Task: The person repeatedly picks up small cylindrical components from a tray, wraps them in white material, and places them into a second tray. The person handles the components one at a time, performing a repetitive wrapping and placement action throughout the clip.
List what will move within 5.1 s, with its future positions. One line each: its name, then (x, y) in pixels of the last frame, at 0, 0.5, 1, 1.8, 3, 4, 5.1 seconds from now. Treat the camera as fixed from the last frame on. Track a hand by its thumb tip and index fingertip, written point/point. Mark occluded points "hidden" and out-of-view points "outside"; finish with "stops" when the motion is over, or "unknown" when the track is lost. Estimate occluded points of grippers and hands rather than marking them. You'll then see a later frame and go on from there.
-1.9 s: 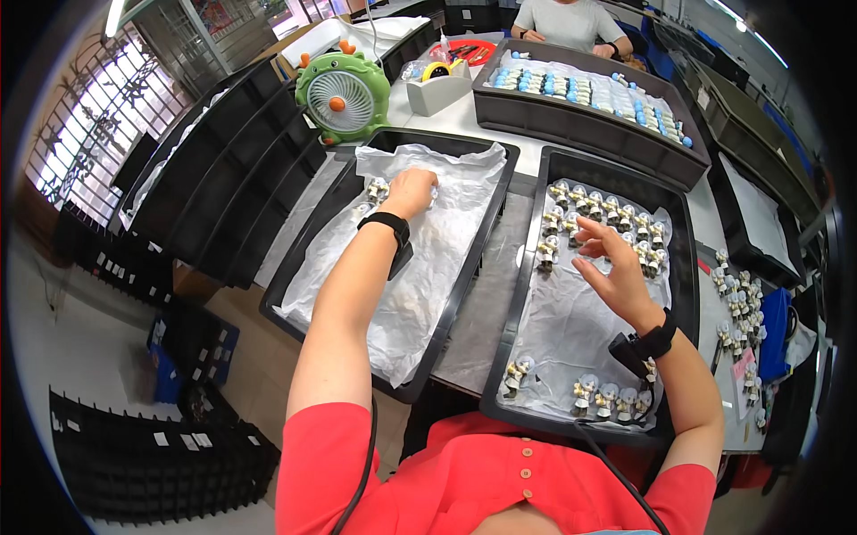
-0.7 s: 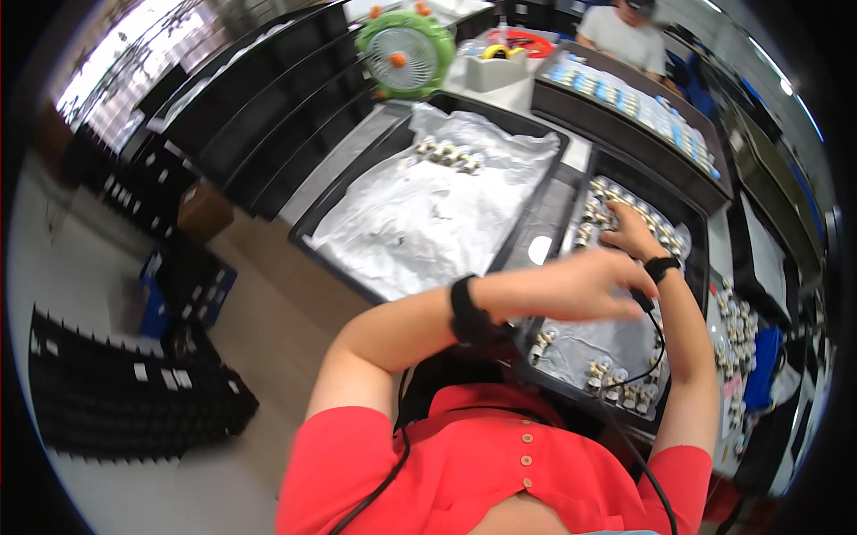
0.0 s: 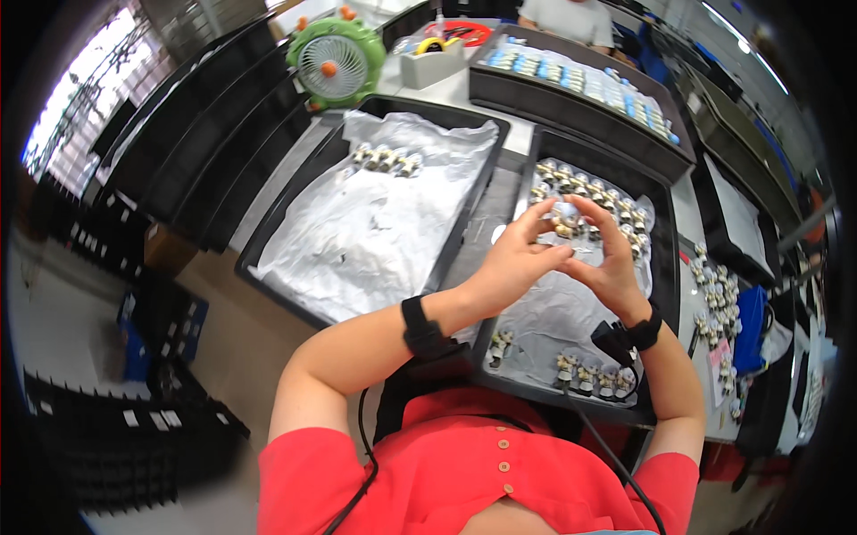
white and gold figurine: (565, 218) (558, 224) (563, 227) (560, 233) (453, 131) (425, 173) (426, 170)
white and gold figurine: hidden hidden hidden hidden hidden (593, 228) (562, 224)
left hand: (569, 245)/(555, 202) (562, 246)/(552, 202) (547, 220)/(557, 205) (547, 215)/(570, 214) (457, 138)/(455, 118) (444, 151)/(439, 133) (567, 237)/(558, 194)
right hand: (559, 261)/(577, 198) (548, 273)/(568, 206) (557, 269)/(578, 205) (549, 276)/(589, 192) (570, 246)/(590, 187) (586, 241)/(590, 205) (555, 264)/(579, 194)

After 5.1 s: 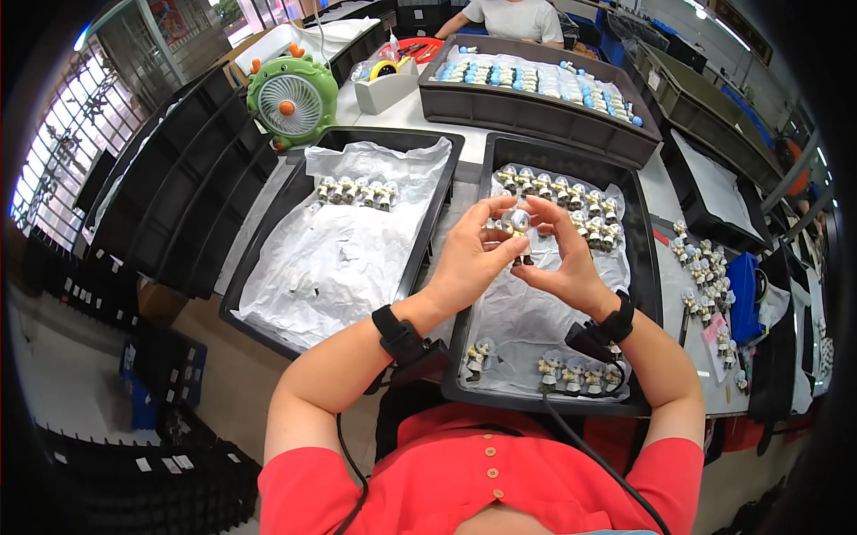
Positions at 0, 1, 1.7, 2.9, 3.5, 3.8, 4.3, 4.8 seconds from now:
white and gold figurine: (518, 230) (522, 237) (509, 229) (518, 215) (514, 233) (515, 231) (402, 186) (407, 194)
left hand: (524, 242)/(511, 201) (506, 218)/(534, 217) (495, 211)/(513, 209) (511, 227)/(503, 191) (528, 242)/(513, 215) (516, 235)/(506, 204) (406, 187)/(401, 182) (408, 206)/(410, 185)
right hand: (518, 271)/(532, 197) (516, 277)/(557, 186) (525, 259)/(534, 242) (545, 231)/(523, 221) (526, 265)/(510, 245) (517, 271)/(506, 233) (544, 226)/(543, 189) (556, 217)/(559, 187)

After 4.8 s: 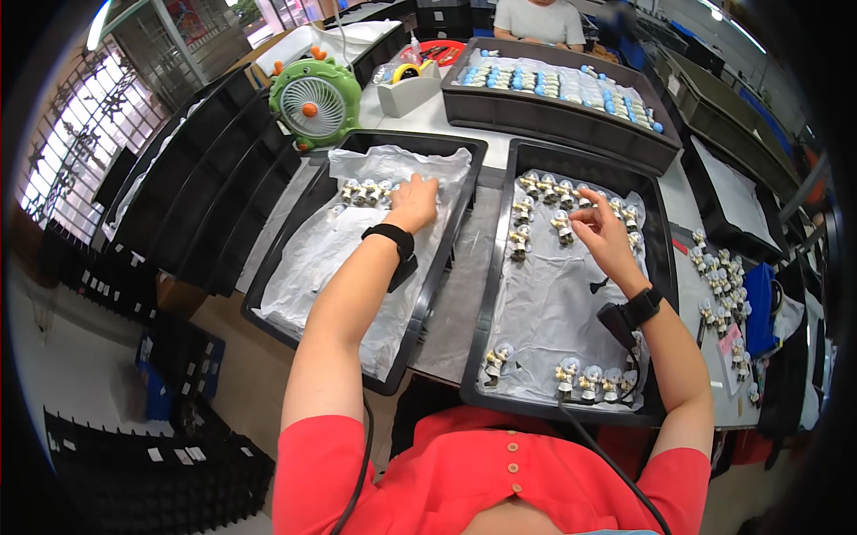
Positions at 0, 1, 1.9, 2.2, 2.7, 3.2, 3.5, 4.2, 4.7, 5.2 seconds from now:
white and gold figurine: (562, 227) (564, 223) (538, 233) (534, 237) (537, 247) (551, 242) (536, 247) (533, 240) (533, 240) (515, 225)
left hand: (431, 209)/(433, 189) (544, 250)/(553, 238) (540, 257)/(530, 209) (536, 260)/(530, 216) (540, 271)/(540, 224) (537, 254)/(539, 221) (529, 245)/(540, 225) (513, 225)/(537, 214) (512, 226)/(530, 223) (508, 218)/(497, 201)
right hand: (577, 224)/(581, 194) (566, 236)/(563, 225) (553, 254)/(538, 230) (547, 265)/(525, 241) (544, 265)/(527, 249) (540, 266)/(544, 247) (533, 279)/(551, 266) (534, 281)/(555, 245) (536, 275)/(553, 240) (540, 268)/(546, 247)

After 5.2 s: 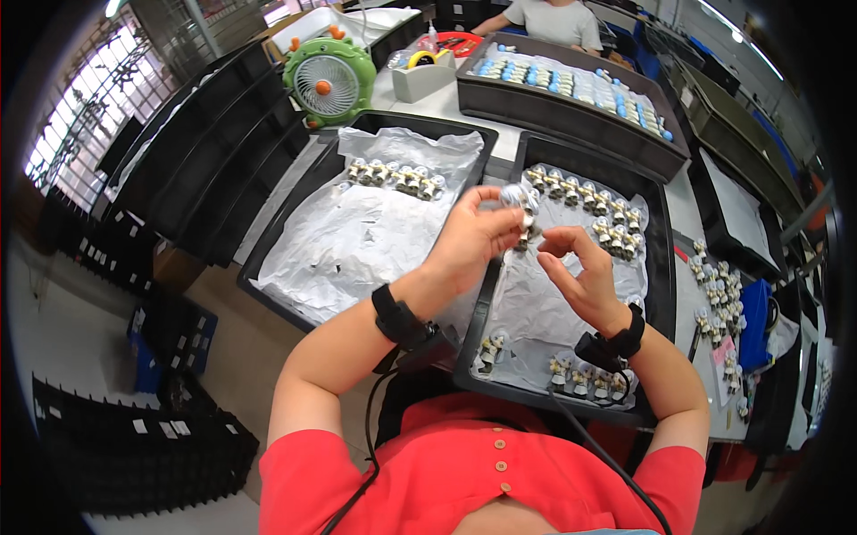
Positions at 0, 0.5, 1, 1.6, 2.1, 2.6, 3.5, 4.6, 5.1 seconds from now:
white and gold figurine: (521, 211) (451, 172) (456, 189) (449, 192) stops
white and gold figurine: (601, 231) hidden hidden (601, 228) (578, 199) (560, 225) (537, 211) (538, 220) (536, 218)
left hand: (514, 204)/(504, 187) (450, 177)/(448, 165) (452, 189)/(455, 181) (449, 158)/(447, 147) (556, 236)/(552, 190) (558, 253)/(553, 204) (533, 217)/(533, 183) (523, 217)/(535, 187) (536, 217)/(541, 193)
right hand: (542, 257)/(550, 236) (559, 237)/(559, 229) (593, 207)/(594, 203) (599, 239)/(605, 215) (584, 215)/(589, 187) (554, 244)/(565, 203) (565, 231)/(550, 226) (544, 259)/(553, 231) (547, 256)/(556, 231)

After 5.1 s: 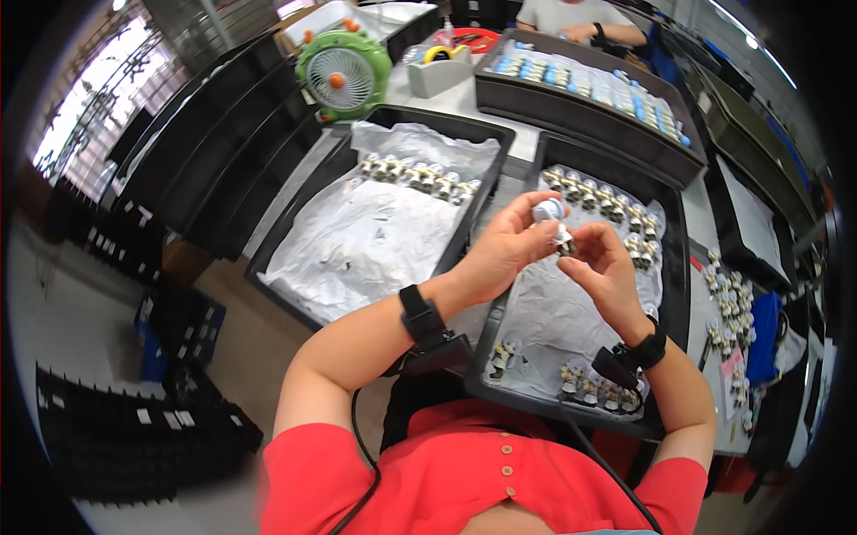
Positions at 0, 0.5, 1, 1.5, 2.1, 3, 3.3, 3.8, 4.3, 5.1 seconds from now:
white and gold figurine: (553, 223) (361, 162) (342, 199) (338, 203) (341, 193) (327, 215) stops
white and gold figurine: (633, 249) (633, 249) (633, 249) (633, 249) (611, 243) (568, 234) (561, 244) (555, 242) (555, 240) (549, 235)
left hand: (552, 221)/(558, 196) (380, 165)/(372, 152) (348, 215)/(339, 194) (341, 223)/(334, 201) (333, 220)/(331, 195) (569, 255)/(560, 217) (562, 261)/(566, 220) (549, 241)/(556, 207) unknown
right hand: (562, 261)/(572, 236) (567, 251)/(568, 234) (568, 253)/(568, 244) (566, 254)/(566, 247) (616, 219)/(616, 207) (562, 260)/(574, 212) (550, 268)/(572, 209) (550, 285)/(569, 210) (550, 280)/(567, 211) (557, 271)/(570, 219)

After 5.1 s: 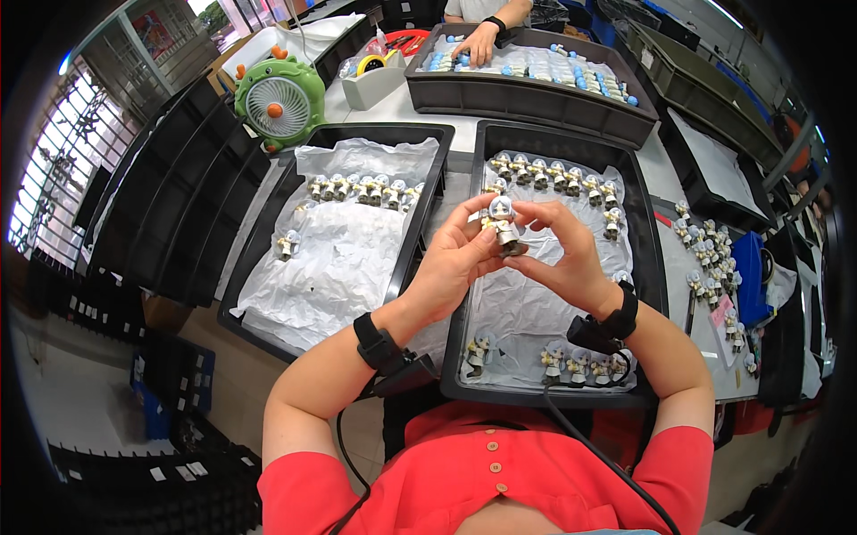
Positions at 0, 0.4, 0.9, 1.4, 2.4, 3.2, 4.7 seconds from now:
white and gold figurine: (502, 225) (502, 230) (496, 242) (485, 242) (313, 235) (305, 238) (299, 254)
white and gold figurine: (612, 223) (612, 223) (612, 223) (612, 223) (612, 223) hidden (523, 207)
left hand: (494, 226)/(498, 196) (481, 218)/(507, 205) (472, 206)/(523, 216) (475, 209)/(516, 212) (323, 246)/(314, 224) (315, 253)/(304, 232) (493, 230)/(497, 213)
right hand: (516, 259)/(518, 205) (514, 255)/(533, 196) (506, 267)/(528, 192) (513, 251)/(510, 209) (528, 230)/(524, 220) (560, 194)/(558, 185) (536, 208)/(523, 189)

